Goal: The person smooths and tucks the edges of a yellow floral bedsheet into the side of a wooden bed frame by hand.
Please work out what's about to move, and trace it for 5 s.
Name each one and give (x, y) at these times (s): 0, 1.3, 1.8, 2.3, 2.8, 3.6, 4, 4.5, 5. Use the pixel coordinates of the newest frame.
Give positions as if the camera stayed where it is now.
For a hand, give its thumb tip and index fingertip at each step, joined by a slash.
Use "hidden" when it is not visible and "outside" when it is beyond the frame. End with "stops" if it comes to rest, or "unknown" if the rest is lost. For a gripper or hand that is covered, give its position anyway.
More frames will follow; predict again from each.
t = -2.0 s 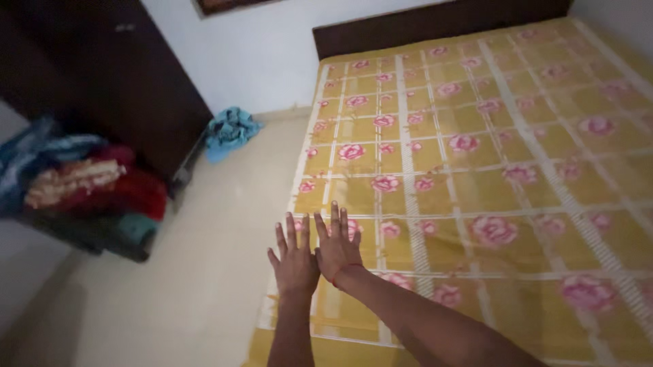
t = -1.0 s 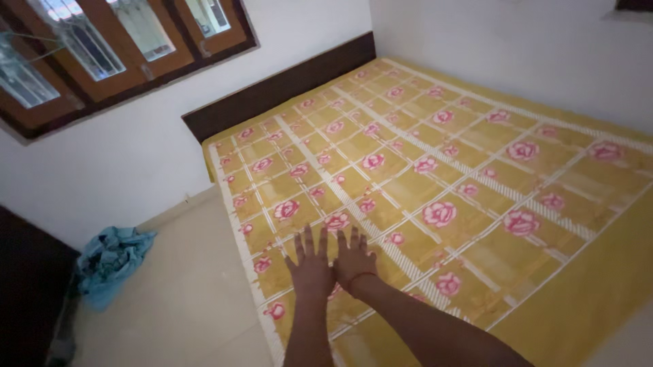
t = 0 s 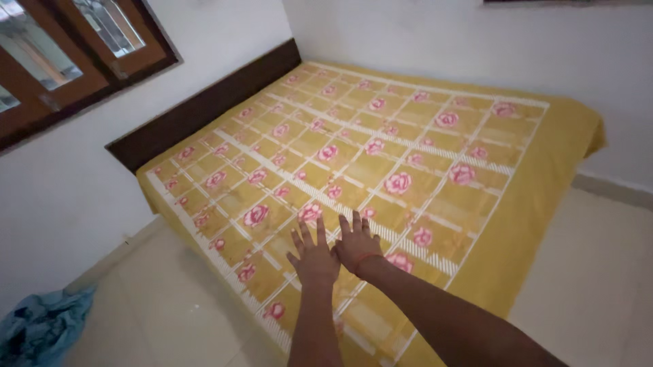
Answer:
yellow floral bedsheet: (347, 173) (347, 173) (347, 173) (347, 173) (347, 173) (386, 123) (395, 114) (399, 103) (404, 110)
left hand: (338, 246)/(319, 216) (476, 92)/(448, 84) (459, 57)/(438, 55) (440, 58)/(421, 60) (428, 94)/(415, 91) (452, 100)/(438, 95) (461, 95)/(446, 89) (475, 89)/(461, 83) (491, 97)/(474, 91)
right hand: (333, 251)/(343, 216) (487, 89)/(487, 66) (482, 49)/(474, 36) (452, 55)/(441, 46) (431, 88)/(420, 81) (452, 90)/(446, 82) (463, 86)/(455, 80) (480, 92)/(476, 86) (468, 102)/(464, 100)

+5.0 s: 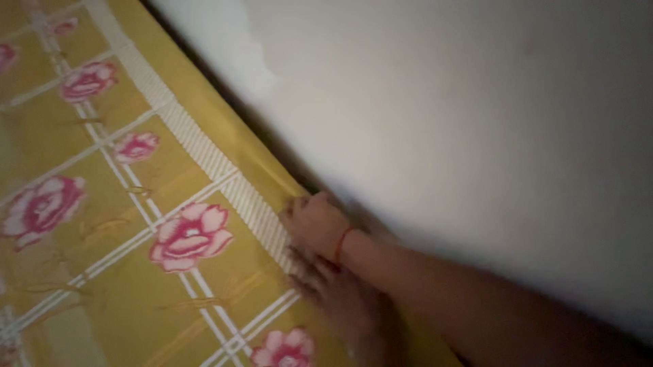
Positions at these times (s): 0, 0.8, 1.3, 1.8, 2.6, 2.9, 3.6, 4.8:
yellow floral bedsheet: (148, 214) (127, 226) (134, 217) (26, 177) (43, 170) (100, 150) outside outside
left hand: (353, 262)/(309, 234) (383, 295)/(339, 259) (324, 269)/(296, 242) (187, 220)/(154, 201) (140, 192)/(108, 176) (160, 176)/(134, 159) (169, 209)/(139, 186) outside
right hand: (306, 237)/(305, 220) (330, 270)/(316, 235) (269, 248)/(264, 203) (213, 209)/(197, 175) (148, 193)/(141, 158) (161, 177)/(161, 144) (205, 248)/(202, 209) outside

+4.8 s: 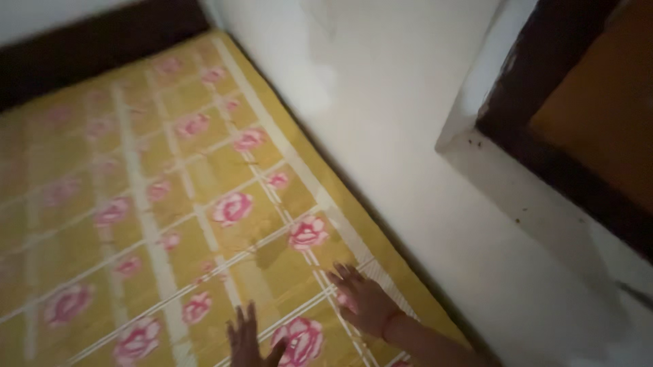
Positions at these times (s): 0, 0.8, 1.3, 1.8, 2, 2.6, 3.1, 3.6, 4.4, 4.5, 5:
left hand: (286, 341)/(249, 305) outside outside outside outside outside outside outside outside outside outside
right hand: (340, 308)/(330, 272) outside/(65, 329) outside outside outside outside outside outside outside outside outside

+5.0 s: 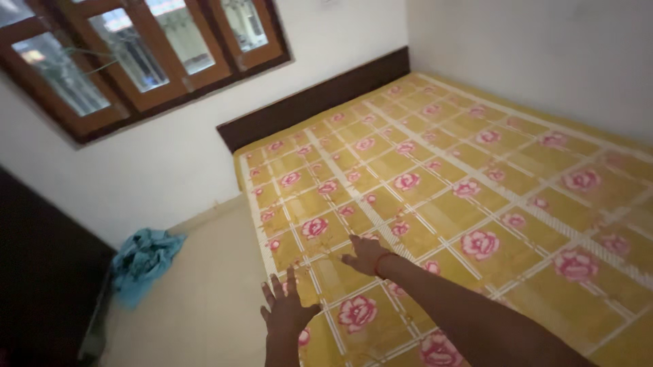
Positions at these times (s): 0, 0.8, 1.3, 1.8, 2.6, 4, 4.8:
yellow floral bedsheet: (418, 194) (418, 194) (418, 194) (418, 194) (418, 194) (377, 249) (388, 228)
left hand: (323, 309)/(288, 266) (329, 316)/(304, 271) (324, 322)/(303, 275) (319, 298)/(301, 252) (327, 262)/(324, 235) (334, 247)/(337, 234) (338, 249)/(346, 237)
right hand: (343, 257)/(353, 233) (337, 273)/(353, 253) (333, 286)/(354, 263) (331, 274)/(358, 248) (337, 258)/(361, 245) (334, 253)/(342, 243) (327, 244)/(342, 236)

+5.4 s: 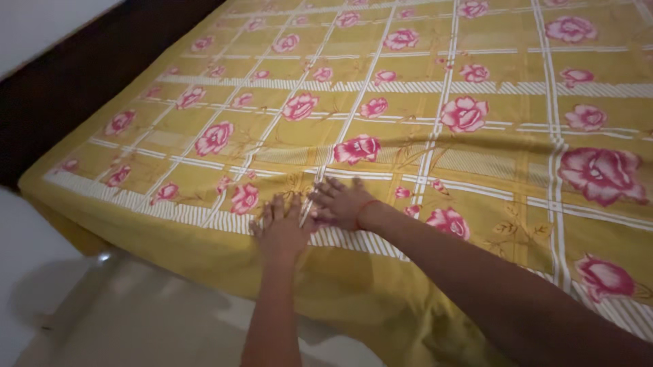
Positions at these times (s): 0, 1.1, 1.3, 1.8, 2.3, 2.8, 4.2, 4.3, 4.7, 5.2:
yellow floral bedsheet: (383, 127) (352, 124) (333, 126) (310, 137) (282, 141) (263, 147) (239, 147) (242, 147) (286, 128) (313, 123)
left hand: (312, 217)/(295, 196) (282, 213)/(251, 189) (274, 209)/(250, 183) (212, 212)/(197, 195) (158, 202)/(131, 195) (147, 187)/(122, 184) (118, 172)/(102, 160) (124, 170)/(107, 158) (207, 142)/(197, 126) (223, 131)/(206, 113)
right hand: (319, 221)/(312, 195) (294, 199)/(294, 175) (299, 189)/(300, 165) (241, 202)/(246, 180) (159, 213)/(164, 193) (163, 189)/(176, 180) (152, 157)/(173, 139) (155, 156)/(176, 137) (224, 131)/(241, 115) (266, 123)/(288, 108)

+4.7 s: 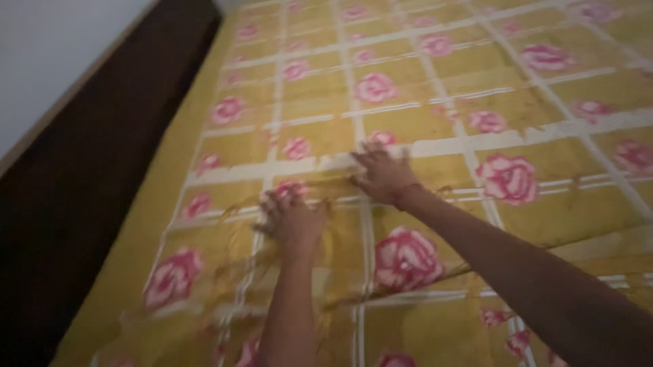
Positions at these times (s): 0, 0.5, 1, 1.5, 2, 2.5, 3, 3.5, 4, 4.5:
yellow floral bedsheet: (393, 153) (431, 132) (411, 130) (357, 158) (367, 148) (376, 153) (381, 142) (365, 157) (414, 136) (484, 149)
left hand: (325, 205)/(290, 188) (343, 182)/(300, 166) (225, 199)/(206, 190) (162, 238)/(142, 224) (157, 219)/(160, 223) (158, 199)/(161, 202) (184, 186)/(166, 176) (263, 238)/(241, 212) (270, 225)/(246, 196) (500, 245)/(481, 215)
right hand: (351, 181)/(355, 153) (409, 153)/(419, 124) (367, 162)/(377, 139) (281, 217)/(289, 182) (279, 223)/(288, 187) (276, 223)/(285, 188) (278, 222)/(287, 188) (278, 220)/(286, 181) (453, 178)/(464, 145) (489, 205)/(494, 168)

